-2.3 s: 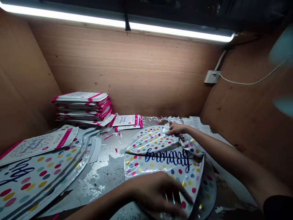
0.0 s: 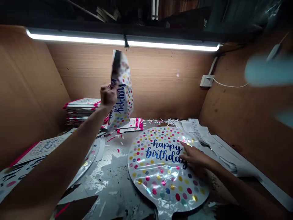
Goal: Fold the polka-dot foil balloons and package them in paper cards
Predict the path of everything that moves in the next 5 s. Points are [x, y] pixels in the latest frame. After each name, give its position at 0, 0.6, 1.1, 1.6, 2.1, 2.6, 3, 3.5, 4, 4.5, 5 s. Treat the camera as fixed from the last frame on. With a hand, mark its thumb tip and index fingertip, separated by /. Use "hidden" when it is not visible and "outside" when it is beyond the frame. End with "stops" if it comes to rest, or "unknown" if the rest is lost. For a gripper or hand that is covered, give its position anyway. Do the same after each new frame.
polka-dot foil birthday balloon: [121, 95] [158, 178] [157, 152] [158, 152] [156, 154] [161, 152] [149, 133] [152, 163] [153, 154] [151, 154] [157, 154]
left hand: [119, 83]/[121, 91] [145, 183]/[157, 182] [143, 159]/[145, 151] [140, 156]/[140, 140] [151, 171]/[149, 153] [152, 172]/[149, 153] [139, 143]/[124, 126] [137, 173]/[143, 174] [142, 163]/[137, 164] [141, 156]/[143, 141] [149, 163]/[147, 147]
right hand: [181, 157]/[180, 142] [187, 184]/[178, 182] [170, 151]/[174, 160] [174, 155]/[175, 148] [151, 152]/[146, 143] [155, 139]/[158, 135] [158, 136]/[159, 137] [170, 171]/[162, 169] [166, 154]/[164, 145] [161, 157]/[158, 147] [142, 162]/[141, 148]

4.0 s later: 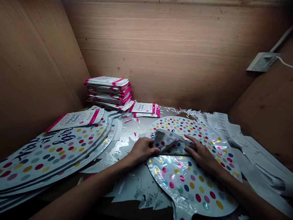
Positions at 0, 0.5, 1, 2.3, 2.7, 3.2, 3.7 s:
polka-dot foil birthday balloon: [172, 144] [169, 143] [176, 145] [182, 169] [181, 145] [182, 147] [179, 154]
left hand: [160, 151]/[154, 150] [159, 143]/[162, 129] [166, 151]/[164, 135] [168, 168]/[181, 163] [173, 154]/[174, 156] [176, 159]/[177, 144] [170, 152]/[175, 151]
right hand: [187, 147]/[185, 136] [181, 148]/[177, 137] [160, 150]/[159, 136] [191, 177]/[180, 166] [188, 150]/[185, 140] [187, 152]/[192, 133] [188, 156]/[181, 149]

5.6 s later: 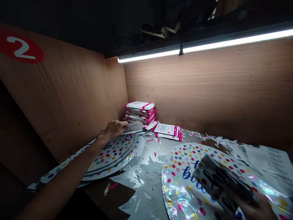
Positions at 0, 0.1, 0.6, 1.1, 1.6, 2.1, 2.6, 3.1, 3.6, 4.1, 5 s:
polka-dot foil birthday balloon: hidden [225, 182] [228, 200] [222, 190] [226, 186] [228, 195] [220, 199] [233, 199] [248, 170] [249, 176] [247, 177]
pink and white paper card sleeve: [132, 128] [142, 126] [193, 142] [200, 166] [195, 165] [196, 166] [197, 166] [207, 161] [199, 146] [201, 147] [211, 157]
left hand: [129, 128]/[130, 126] [140, 125]/[138, 124] [195, 130]/[192, 128] [211, 160]/[208, 158] [213, 158]/[208, 157] [210, 162]/[216, 165] [219, 174]/[232, 175] [205, 185]/[235, 167] [203, 169]/[216, 137] [203, 170]/[222, 143] [215, 173]/[237, 154]

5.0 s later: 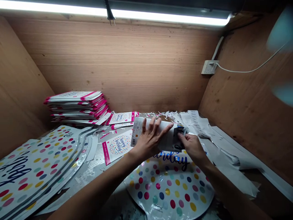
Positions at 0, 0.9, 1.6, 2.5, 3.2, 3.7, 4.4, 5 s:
pink and white paper card sleeve: [155, 134] [159, 133] [170, 161] [178, 165] [182, 168] [174, 162] [180, 167] [180, 169]
left hand: [162, 144]/[172, 124] [172, 150]/[167, 120] [171, 143]/[170, 143] [172, 146]/[170, 151] [173, 149]/[171, 153] [168, 147]/[170, 149] [172, 148]/[168, 152] [172, 149]/[168, 154]
right hand: [178, 134]/[178, 142] [177, 137]/[188, 120] [177, 136]/[176, 131] [175, 141]/[171, 141] [175, 141]/[173, 142] [180, 135]/[180, 138] [174, 141]/[173, 143] [173, 142]/[172, 144]

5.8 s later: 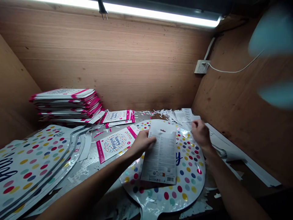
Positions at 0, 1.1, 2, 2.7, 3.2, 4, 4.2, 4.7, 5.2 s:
pink and white paper card sleeve: [160, 153] [154, 175] [156, 181] [155, 186] [154, 192] [145, 198] [143, 195] [130, 192] [124, 191]
left hand: [156, 142]/[160, 138] [149, 157]/[148, 136] [149, 162]/[155, 141] [148, 162]/[153, 149] [146, 165]/[151, 152] [148, 179]/[149, 153] [146, 169]/[140, 141] [136, 169]/[139, 166] [130, 166]/[134, 164]
right hand: [191, 124]/[190, 124] [160, 144]/[156, 140] [164, 143]/[163, 144] [162, 150]/[158, 151] [158, 155]/[156, 154] [160, 165]/[157, 153] [155, 160]/[151, 153] [144, 159]/[140, 160] [139, 155]/[139, 153]

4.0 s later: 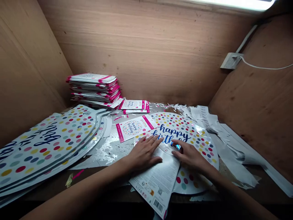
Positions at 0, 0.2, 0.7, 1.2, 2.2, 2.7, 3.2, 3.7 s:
polka-dot foil birthday balloon: [176, 152] [176, 152] [176, 152] [176, 152] [177, 146] [175, 150] [175, 140] [173, 141]
pink and white paper card sleeve: [157, 176] [156, 173] [146, 168] [142, 166] [139, 105] stops
pink and white paper card sleeve: [134, 128] [134, 128] [134, 128] [134, 128] [129, 128] [79, 134] stops
left hand: [162, 160]/[163, 140] [161, 152]/[156, 128] [155, 149]/[155, 148] [150, 146]/[152, 146] [133, 126]/[128, 115] [113, 132]/[113, 115] [152, 143]/[154, 137] [142, 123]/[139, 127]
right hand: [173, 152]/[171, 141] [170, 146]/[166, 140] [160, 143]/[156, 143] [157, 138]/[156, 137] [165, 156]/[167, 152] [168, 161]/[172, 166] [198, 153]/[198, 156] [193, 125]/[199, 132]

